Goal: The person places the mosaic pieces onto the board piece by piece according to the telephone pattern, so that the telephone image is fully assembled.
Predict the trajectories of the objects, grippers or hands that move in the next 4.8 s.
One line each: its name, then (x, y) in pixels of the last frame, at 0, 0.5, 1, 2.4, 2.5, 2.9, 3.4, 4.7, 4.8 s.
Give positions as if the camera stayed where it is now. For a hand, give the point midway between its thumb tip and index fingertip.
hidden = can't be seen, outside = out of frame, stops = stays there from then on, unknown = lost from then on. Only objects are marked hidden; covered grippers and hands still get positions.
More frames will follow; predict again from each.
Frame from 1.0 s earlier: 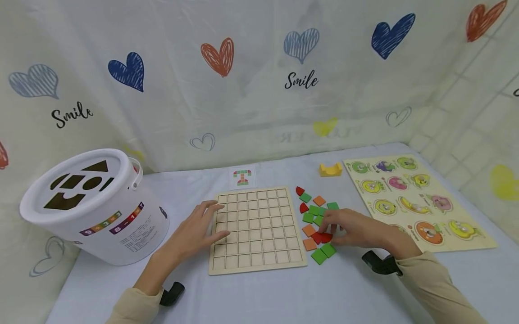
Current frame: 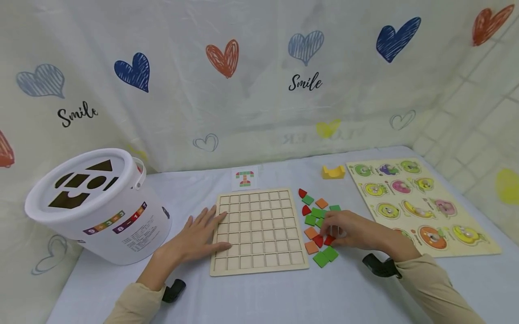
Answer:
red quarter-circle tile: (329, 240) (330, 238) hidden (278, 200) (277, 201) (276, 203) stops
right hand: (332, 245) (333, 244) (323, 234) (283, 204) stops

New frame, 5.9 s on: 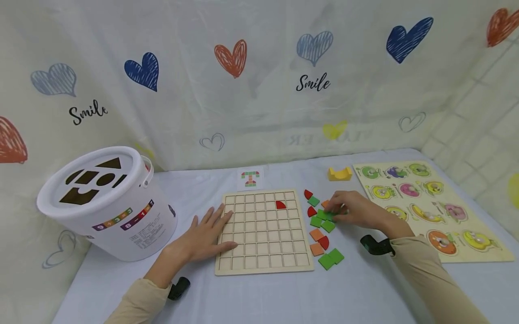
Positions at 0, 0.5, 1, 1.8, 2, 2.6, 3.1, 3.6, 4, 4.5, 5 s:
green square tile: (331, 213) (331, 214) (331, 216) (329, 213) (322, 209) (278, 206) (271, 205) stops
right hand: (335, 219) (335, 219) (336, 220) (337, 216) (328, 211) (284, 206) (276, 205) stops

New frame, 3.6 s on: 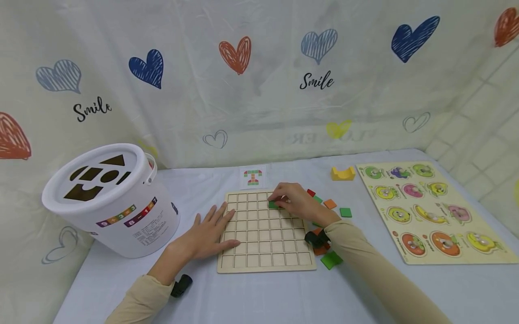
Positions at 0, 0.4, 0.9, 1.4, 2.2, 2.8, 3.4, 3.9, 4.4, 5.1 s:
green square tile: (345, 212) (345, 212) (345, 212) (345, 212) (345, 212) (345, 212) (346, 212) (345, 212) (347, 211) (333, 204)
right hand: (278, 204) (278, 203) (278, 203) (277, 203) (288, 206) (343, 214) (348, 215) (350, 214) (352, 214) (339, 205)

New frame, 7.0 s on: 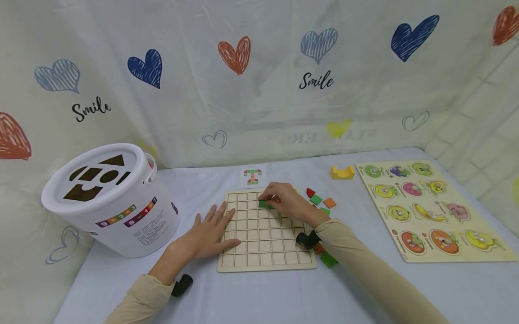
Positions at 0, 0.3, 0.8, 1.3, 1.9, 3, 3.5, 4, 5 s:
right hand: (269, 203) (268, 203) (267, 202) (267, 203) (272, 204) (322, 205) (322, 204) (325, 201) (326, 201)

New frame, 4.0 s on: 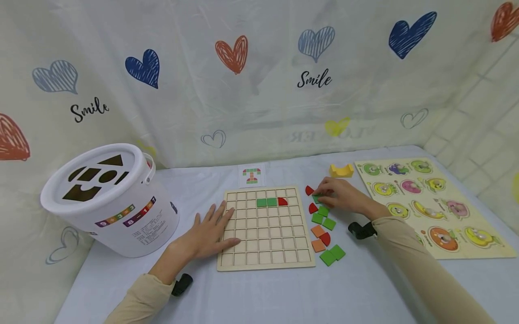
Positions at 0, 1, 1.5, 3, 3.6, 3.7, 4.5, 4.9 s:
green square tile: (317, 198) (320, 198) (321, 197) (261, 202) (253, 203) stops
right hand: (323, 199) (324, 200) (325, 199) (266, 200) (257, 202) stops

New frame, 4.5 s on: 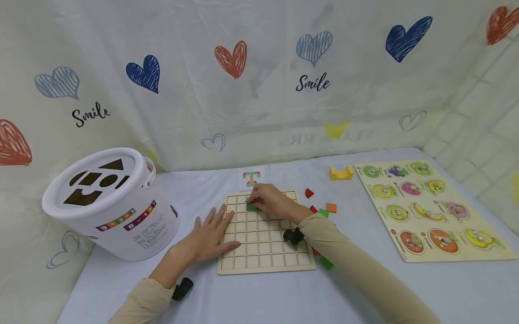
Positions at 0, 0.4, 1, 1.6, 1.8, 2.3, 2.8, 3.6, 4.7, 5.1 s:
red quarter-circle tile: (309, 193) (309, 193) (309, 193) (309, 193) (309, 192) (309, 192) (313, 197) (317, 198) (270, 201) (246, 204)
right hand: (255, 206) (256, 207) (255, 207) (264, 206) (277, 202) (309, 197) (319, 200) (322, 201) (277, 202) (255, 204)

